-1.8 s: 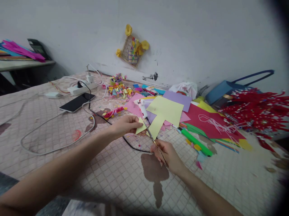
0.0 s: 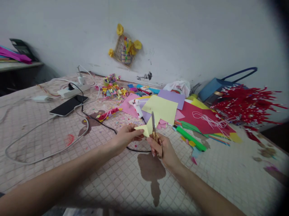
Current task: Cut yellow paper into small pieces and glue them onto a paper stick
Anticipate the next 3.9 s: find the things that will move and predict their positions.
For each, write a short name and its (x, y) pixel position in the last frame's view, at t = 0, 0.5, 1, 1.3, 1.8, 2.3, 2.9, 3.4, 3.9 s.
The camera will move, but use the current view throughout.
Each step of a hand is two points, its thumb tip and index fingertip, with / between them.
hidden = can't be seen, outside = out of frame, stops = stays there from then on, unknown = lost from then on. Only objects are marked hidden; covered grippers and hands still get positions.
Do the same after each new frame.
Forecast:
gold-handled scissors: (155, 134) (158, 134) (157, 134) (157, 133) (156, 134) (154, 135) (155, 138) (159, 139) (160, 134)
small folded yellow paper piece: (144, 130) (145, 132) (144, 135) (145, 139) (146, 142) (144, 138) (146, 142) (149, 139) (149, 139)
left hand: (145, 131)/(144, 132) (146, 133)/(143, 136) (146, 135)/(142, 138) (149, 139)/(143, 142) (149, 143)/(145, 143) (146, 136)/(142, 139) (149, 139)/(147, 143) (150, 135)/(149, 140) (147, 139)/(148, 139)

